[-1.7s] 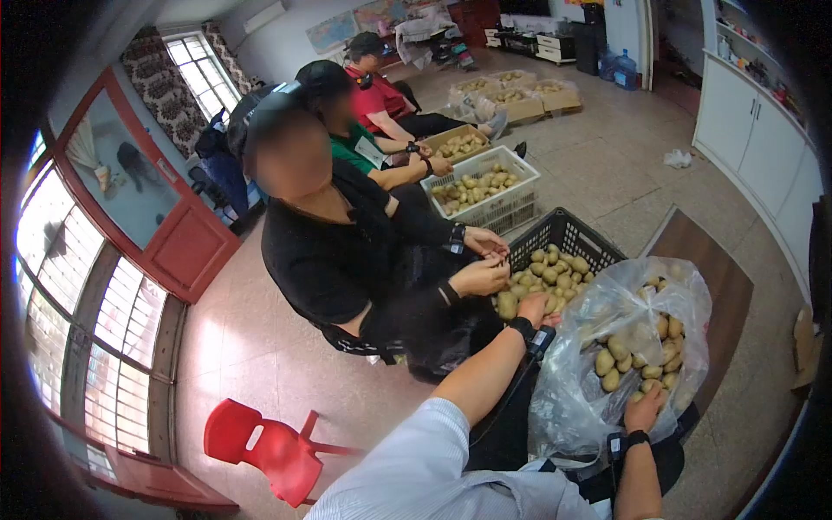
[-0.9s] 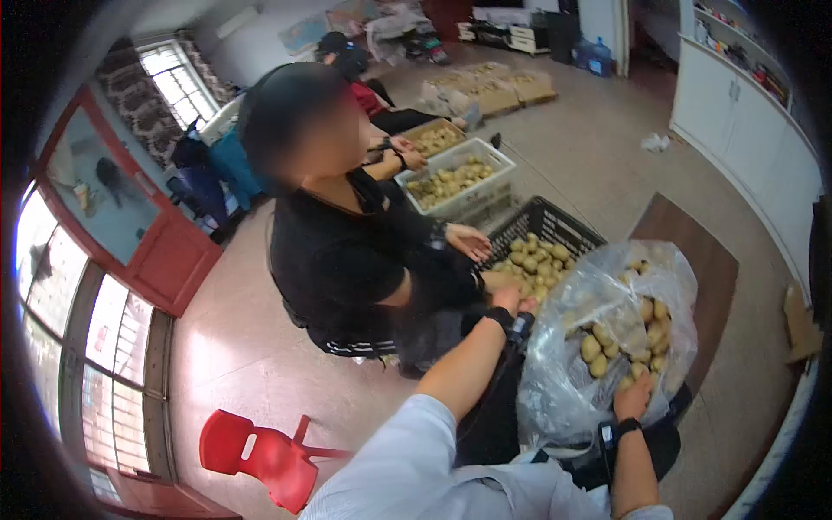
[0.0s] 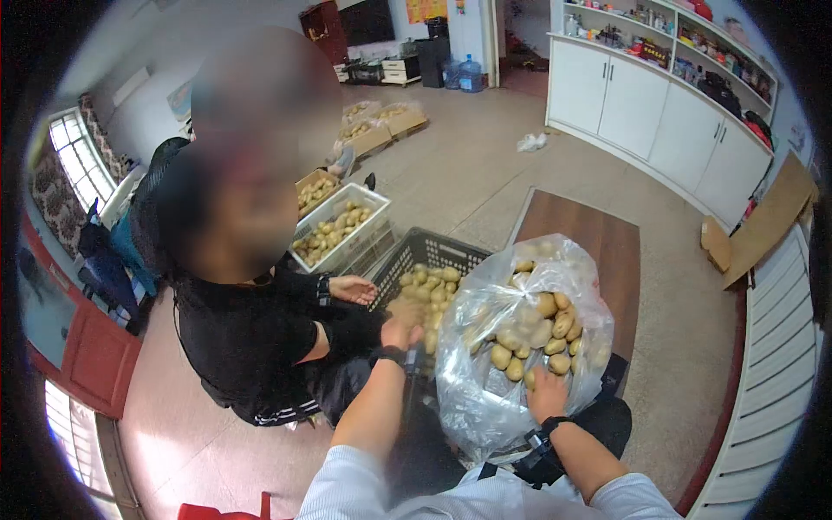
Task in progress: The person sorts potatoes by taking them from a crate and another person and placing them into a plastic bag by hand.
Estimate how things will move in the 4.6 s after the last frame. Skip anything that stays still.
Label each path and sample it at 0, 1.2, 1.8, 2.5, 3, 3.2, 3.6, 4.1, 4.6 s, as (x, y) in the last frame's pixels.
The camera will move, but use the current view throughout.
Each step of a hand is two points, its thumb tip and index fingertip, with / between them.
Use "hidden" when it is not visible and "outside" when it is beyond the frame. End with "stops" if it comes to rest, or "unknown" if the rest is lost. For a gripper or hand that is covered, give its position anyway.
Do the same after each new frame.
yellow potato: (533, 378) (490, 359) (442, 322) hidden hidden hidden hidden hidden hidden
yellow potato: hidden (544, 387) (535, 388) (532, 385) (533, 380) (521, 371) (503, 357) (486, 360) (440, 323)
left hand: (419, 325)/(416, 318) (497, 340)/(498, 345) (439, 315)/(444, 313) (419, 326)/(414, 322) (424, 319)/(426, 319) (445, 326)/(446, 324) (473, 337)/(472, 339) (489, 345)/(487, 352) (431, 309)/(439, 314)
right hand: (532, 392)/(541, 368) (495, 353)/(494, 341) (533, 396)/(542, 378) (526, 397)/(535, 375) (535, 374)/(535, 366) (513, 379)/(514, 366) (491, 366)/(492, 368) (492, 362)/(491, 370) (552, 360)/(564, 344)

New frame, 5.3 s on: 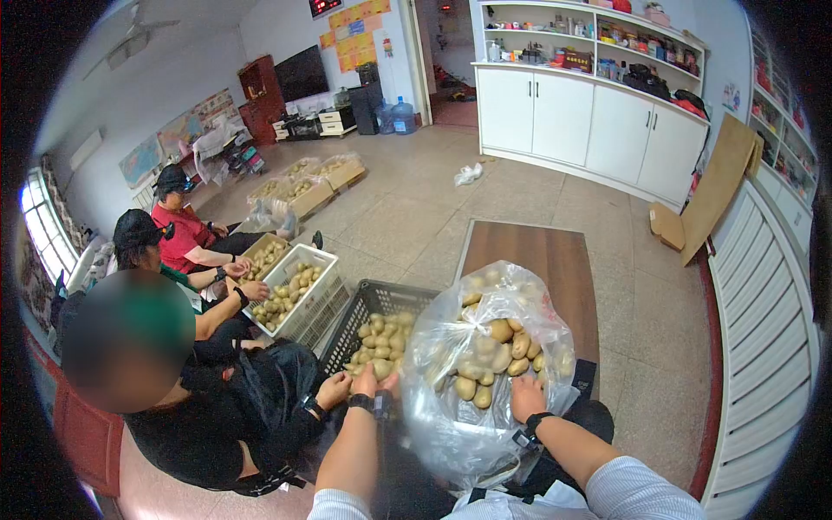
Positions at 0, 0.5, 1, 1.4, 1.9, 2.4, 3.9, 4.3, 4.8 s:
yellow potato: (524, 382) (511, 391) (495, 396) (461, 385) (443, 394) (408, 373) hidden hidden hidden
yellow potato: (482, 396) (482, 396) (482, 396) (482, 397) (482, 397) (483, 398) (495, 405) (490, 401) (448, 387)
left hand: (368, 363)/(375, 366) (364, 367)/(366, 373) (389, 363)/(394, 365) (431, 374)/(431, 376) (443, 382)/(445, 383) (400, 362)/(407, 364) (379, 381)/(376, 381) (374, 385)/(368, 388) (424, 372)/(427, 376)
right hand: (517, 394)/(519, 381) (505, 402)/(511, 387) (494, 390)/(491, 396) (460, 391)/(456, 388) (453, 389)/(450, 397) (486, 411)/(485, 395) (496, 411)/(493, 400) (487, 409)/(489, 395) (449, 387)/(448, 391)

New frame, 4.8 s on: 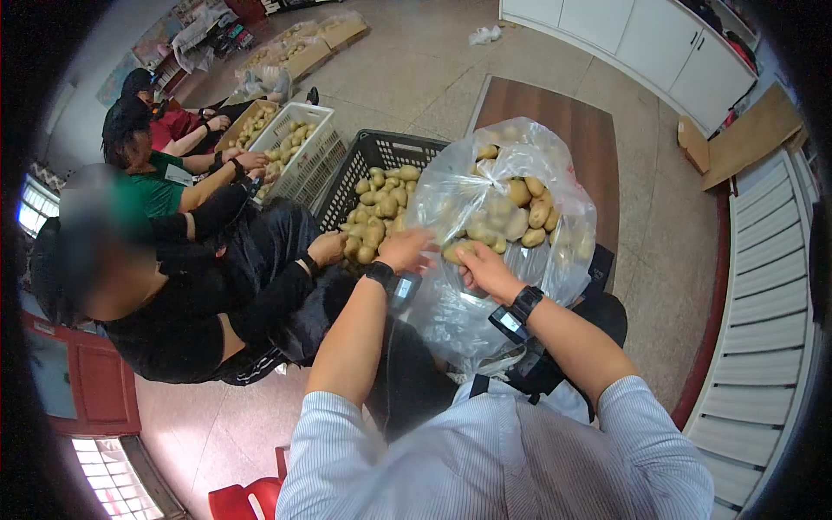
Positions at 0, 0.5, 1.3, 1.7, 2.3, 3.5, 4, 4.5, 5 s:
yellow potato: (458, 252) (428, 235) hidden hidden hidden hidden hidden hidden hidden
yellow potato: hidden hidden hidden hidden hidden (449, 249) (469, 262) (490, 276) (488, 275)
left hand: (430, 231)/(434, 237) (421, 220)/(427, 225) (383, 242)/(382, 243) (391, 223)/(395, 224) (441, 250)/(440, 242) (425, 240)/(424, 231) (432, 244)/(430, 242) (441, 250)/(436, 243) (450, 252)/(445, 245)
right hand: (460, 252)/(458, 257) (463, 235)/(467, 225) (454, 183)/(454, 170) (464, 215)/(463, 197) (446, 242)/(443, 219) (454, 258)/(448, 226) (471, 275)/(464, 251) (497, 288)/(486, 269) (498, 283)/(489, 268)

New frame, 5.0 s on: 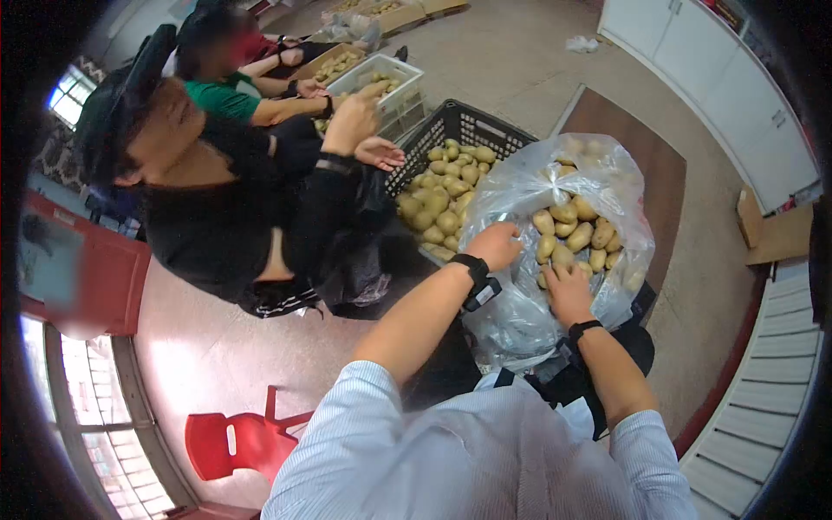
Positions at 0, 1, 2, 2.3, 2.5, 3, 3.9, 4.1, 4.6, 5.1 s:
yellow potato: (546, 277) (531, 255) hidden hidden hidden hidden hidden hidden hidden hidden
yellow potato: hidden hidden (556, 295) (557, 286) (554, 281) (524, 250) (449, 204) hidden hidden hidden
yellow potato: (563, 257) (563, 257) (563, 257) (563, 257) (563, 257) (563, 257) (565, 259) (561, 266) (558, 278) (558, 280)
left hand: (520, 244)/(515, 235) (536, 240)/(530, 243) (460, 219)/(443, 210) (445, 215)/(433, 213) (467, 197)/(467, 199) (533, 231)/(530, 235) (442, 189)/(446, 194) (444, 204)/(429, 196) (428, 213)/(421, 213) (465, 196)/(465, 196)
right hand: (553, 288)/(549, 271) (548, 265)/(546, 262) (553, 302)/(561, 284) (551, 293)/(562, 280) (548, 287)/(552, 283) (535, 245)/(526, 242) (561, 273)/(564, 255) (561, 279)/(564, 261) (565, 293)/(564, 273) (561, 293)/(561, 271)

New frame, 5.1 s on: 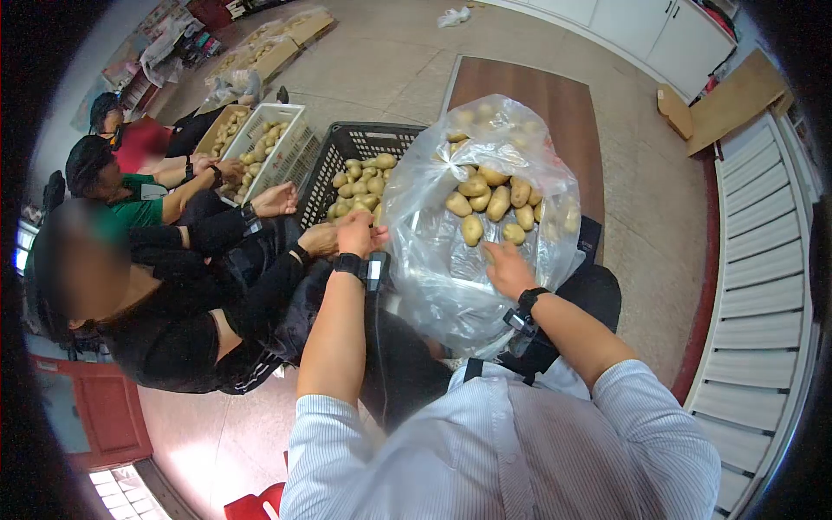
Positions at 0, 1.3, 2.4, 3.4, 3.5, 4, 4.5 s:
yellow potato: (491, 253) (447, 236) hidden hidden hidden hidden hidden
yellow potato: (471, 230) (471, 230) (471, 257) (482, 267) (484, 263) (444, 244) (423, 232)
left hand: (366, 213)/(368, 213) (438, 225)/(440, 227) (344, 223)/(349, 227) (376, 218)/(378, 217) (385, 219)/(388, 219) (432, 227)/(431, 230) (419, 215)/(422, 221)
right hand: (496, 265)/(488, 245) (463, 237)/(457, 243) (478, 265)/(474, 258) (485, 280)/(483, 262) (483, 271)/(484, 257) (444, 245)/(445, 260) (463, 243)/(468, 239)

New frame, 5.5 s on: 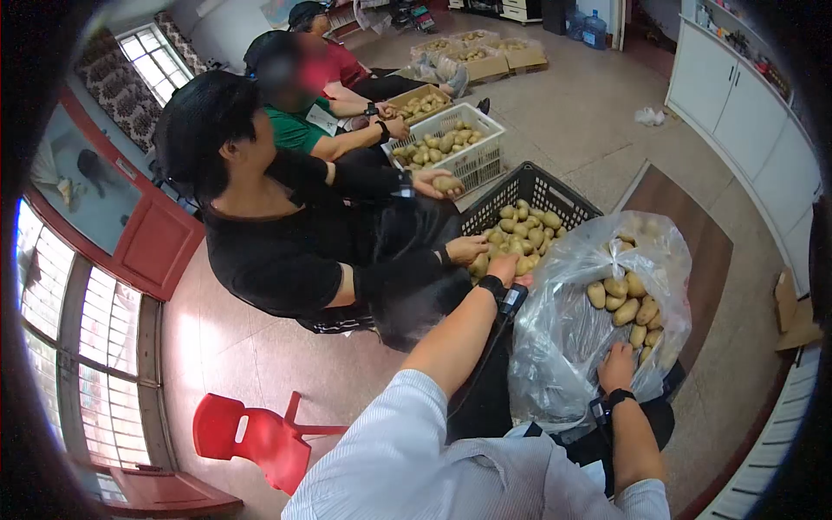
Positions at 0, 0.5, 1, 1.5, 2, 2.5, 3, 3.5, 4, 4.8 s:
yellow potato: (614, 351) (608, 353) (604, 348) (585, 309) (570, 287) hidden hidden hidden hidden hidden
yellow potato: hidden hidden (640, 337) (640, 337) (640, 337) (647, 314) (644, 313) (650, 321) (625, 339) (629, 352)
left hand: (517, 252)/(518, 253) (511, 268)/(508, 265) (526, 255)/(529, 257) (583, 285)/(578, 294) (578, 277)/(578, 281) (524, 260)/(525, 252) (518, 254)/(517, 252) (574, 228)/(580, 232) unknown
right hand: (610, 361)/(615, 348) (603, 359)/(607, 347) (597, 348)/(602, 341) (589, 314)/(586, 309) (596, 328)/(604, 313) (637, 325)/(657, 307) (637, 323)/(654, 307) (623, 345)/(644, 318) (618, 356)/(637, 329) (612, 383)/(629, 364)

